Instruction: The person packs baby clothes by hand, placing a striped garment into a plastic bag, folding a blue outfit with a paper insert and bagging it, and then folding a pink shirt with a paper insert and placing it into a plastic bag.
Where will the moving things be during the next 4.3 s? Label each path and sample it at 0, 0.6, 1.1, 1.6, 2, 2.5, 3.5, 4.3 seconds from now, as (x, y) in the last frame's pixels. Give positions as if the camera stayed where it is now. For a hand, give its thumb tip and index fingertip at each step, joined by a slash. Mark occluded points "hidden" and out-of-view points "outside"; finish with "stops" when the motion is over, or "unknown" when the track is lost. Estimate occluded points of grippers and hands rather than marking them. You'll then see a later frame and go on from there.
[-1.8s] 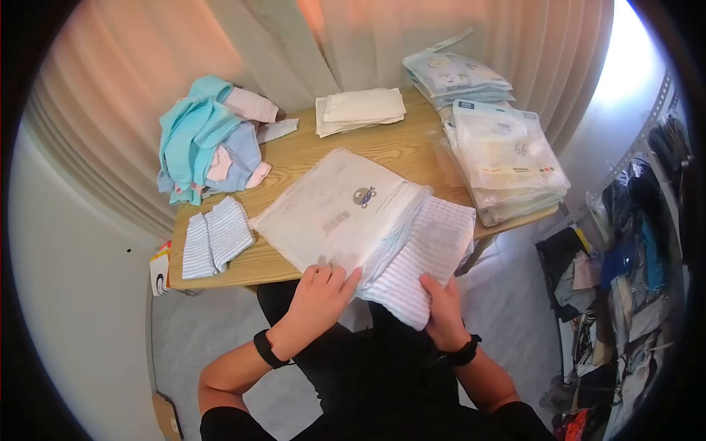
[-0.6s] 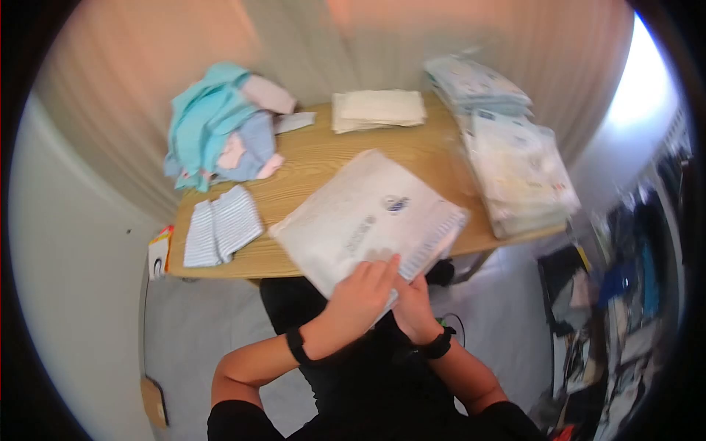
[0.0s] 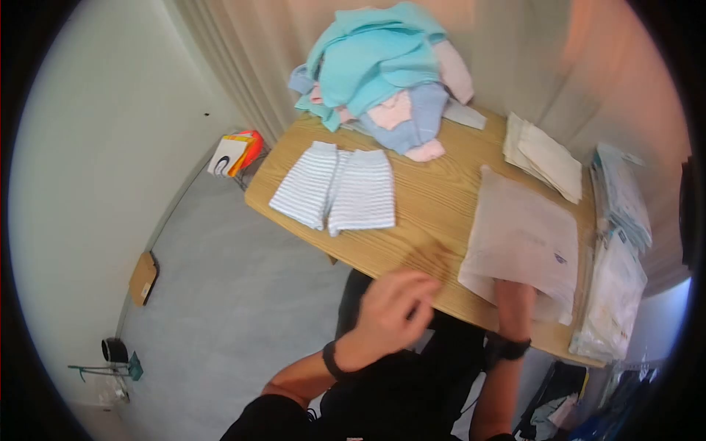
frosted plastic bag with bear logo: (523, 243) (518, 251) (518, 251) (518, 251) (518, 251) (523, 246) (533, 294) (527, 264)
blue striped baby pants: (336, 190) (336, 190) (355, 208) (437, 299) (491, 387) (501, 376) (526, 342) (519, 316)
left hand: (426, 296)/(433, 285) (297, 196)/(271, 178) (318, 227)/(319, 207) (406, 352)/(395, 315) (489, 367)/(515, 335) (515, 288)/(533, 277) (524, 404)/(544, 396) (531, 322)/(539, 297)
right hand: (512, 274)/(511, 259) (400, 243)/(418, 218) (400, 223)/(408, 208) (443, 373)/(446, 366) (481, 423)/(501, 365) (504, 397)/(513, 370) (569, 322)/(565, 305) (540, 312)/(542, 301)

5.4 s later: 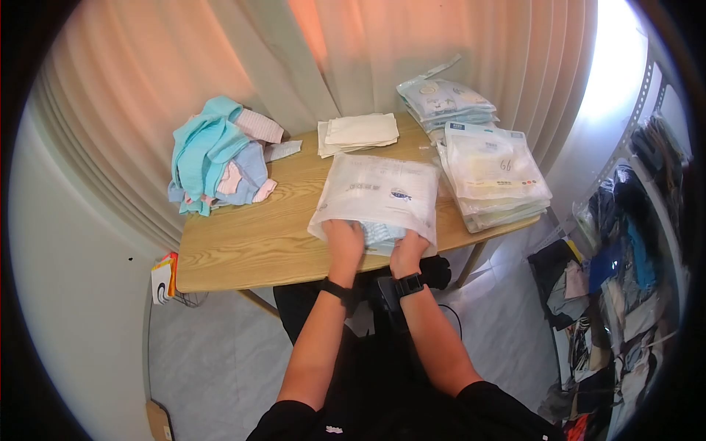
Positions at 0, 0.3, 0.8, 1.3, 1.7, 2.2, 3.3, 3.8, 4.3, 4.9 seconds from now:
frosted plastic bag with bear logo: (377, 198) (380, 203) (380, 199) (379, 198) (379, 204) (377, 207) (369, 221) (363, 222) (364, 217) (340, 192)
blue striped baby pants: (379, 235) (384, 238) (374, 237) (372, 234) (379, 230) (394, 233) hidden hidden (354, 217) hidden
left hand: (352, 218)/(342, 204) (365, 236)/(364, 224) (371, 204)/(368, 198) (324, 218)/(322, 205) (334, 244)/(336, 231) (336, 260)/(338, 237) (363, 259)/(368, 229) (334, 273)/(314, 249) (309, 261)/(298, 246) (247, 198)/(244, 203)
right hand: (409, 217)/(417, 210) (408, 221)/(419, 212) (400, 225)/(408, 215) (365, 230)/(366, 224) (354, 221)/(357, 213) (361, 213)/(357, 206) (403, 214)/(390, 206) (399, 260)/(405, 246) (436, 189)/(433, 189) (426, 144)/(416, 145)

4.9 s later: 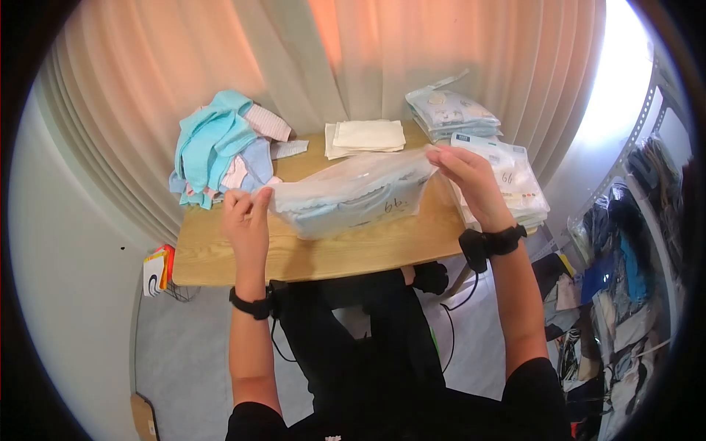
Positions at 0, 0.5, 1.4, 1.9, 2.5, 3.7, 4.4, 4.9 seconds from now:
frosted plastic bag with bear logo: (353, 193) (352, 197) (337, 182) (331, 251) (343, 256) (354, 293) (348, 294) (357, 296)
folded blue striped baby shirt: (353, 212) (352, 214) (324, 206) (321, 253) (334, 261) (346, 300) (339, 301) (349, 308)
left hand: (264, 191)/(260, 196) (269, 161)/(264, 158) (320, 162)/(319, 136) (304, 202)/(293, 179) (298, 269)/(288, 256) (309, 309)/(311, 301) (297, 298)/(306, 291) (312, 295)/(315, 282)
right hand: (445, 151)/(434, 153) (432, 141)/(429, 138) (424, 197)/(406, 180) (368, 235)/(360, 220) (364, 265)/(361, 229) (379, 293)/(364, 278) (356, 302)/(340, 288) (337, 298)/(323, 283)

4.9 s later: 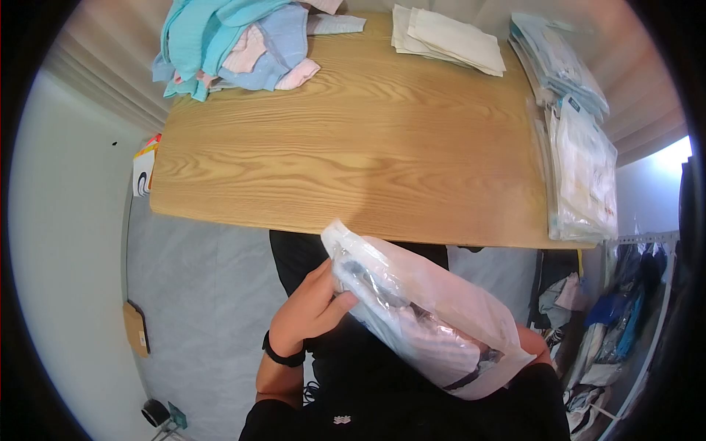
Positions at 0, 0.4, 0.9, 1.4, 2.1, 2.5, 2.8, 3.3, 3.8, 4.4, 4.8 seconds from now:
frosted plastic bag with bear logo: (425, 311) (415, 302) (435, 309) (497, 243) (412, 169) (403, 171) (426, 170) (421, 166) (456, 160) (432, 170) (405, 183)
folded blue striped baby shirt: (410, 327) (405, 315) (425, 325) hidden hidden hidden hidden hidden hidden hidden hidden
left hand: (357, 297)/(362, 267) (357, 288)/(349, 267) (373, 319)/(374, 279) (390, 191)/(389, 99) (343, 182)/(346, 171) (320, 176)/(322, 164) (344, 238)/(339, 203) (452, 210)/(459, 184) unknown
right hand: (390, 297)/(376, 274) (400, 307)/(386, 285) (390, 281)/(378, 259) (443, 241)/(430, 203) (393, 211)/(386, 189) (490, 215)/(486, 193) (503, 185)/(504, 165) (474, 220)/(476, 194) (466, 233)/(470, 208) (463, 255)/(460, 236) (451, 269)/(446, 250)

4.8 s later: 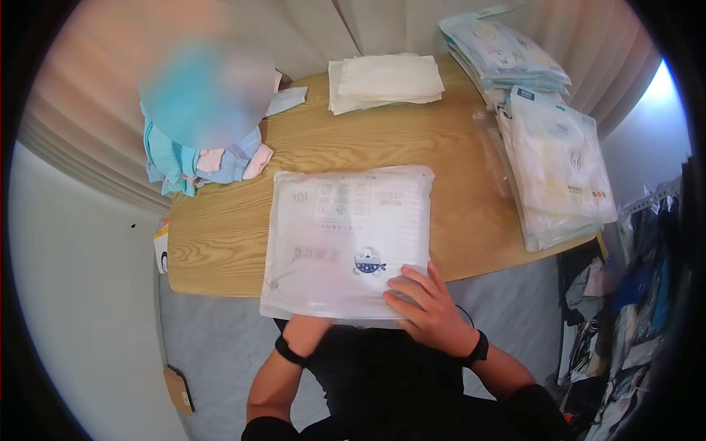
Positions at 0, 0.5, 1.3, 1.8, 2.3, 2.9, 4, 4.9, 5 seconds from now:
frosted plastic bag with bear logo: (349, 245) (353, 244) (355, 218) (351, 214) (533, 34) (512, 37) (510, 35) (507, 35) (505, 34)
folded blue striped baby shirt: hidden hidden (354, 241) (355, 250) (540, 47) (514, 37) (512, 35) stops
left hand: (349, 289)/(346, 269) (288, 308)/(257, 290) (298, 223)/(293, 199) (246, 266)/(233, 238) (304, 166)/(346, 165) (338, 183)/(357, 185) (341, 192)/(356, 188) stops
right hand: (404, 313)/(388, 299) (423, 309)/(413, 307) (444, 167)/(452, 131) (445, 312)/(435, 261) (596, 89)/(585, 77) (543, 43)/(543, 51) (555, 63)/(552, 59) (547, 65)/(548, 85) (542, 62)/(540, 77)

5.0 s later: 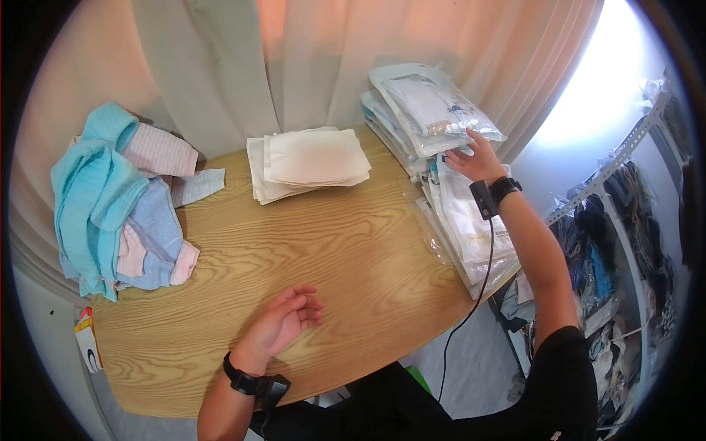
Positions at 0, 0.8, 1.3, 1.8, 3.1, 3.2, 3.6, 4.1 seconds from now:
turquoise baby pants: (96, 191) (96, 191) (96, 191) (96, 191) (96, 191) (96, 191) (96, 191) (84, 183)
left hand: (300, 299)/(312, 290) (300, 298)/(313, 290) (301, 300)/(312, 290) (300, 300)/(312, 291) (299, 299)/(311, 291) (300, 299)/(312, 291) (290, 292)/(300, 282) (135, 177)/(118, 151)
right hand: (468, 129)/(460, 140) (460, 125)/(457, 136) (466, 139)/(461, 145) (458, 148)/(454, 157) (463, 159)/(463, 149) (462, 184)/(459, 175) (382, 351)/(378, 343) (384, 357)/(380, 348)

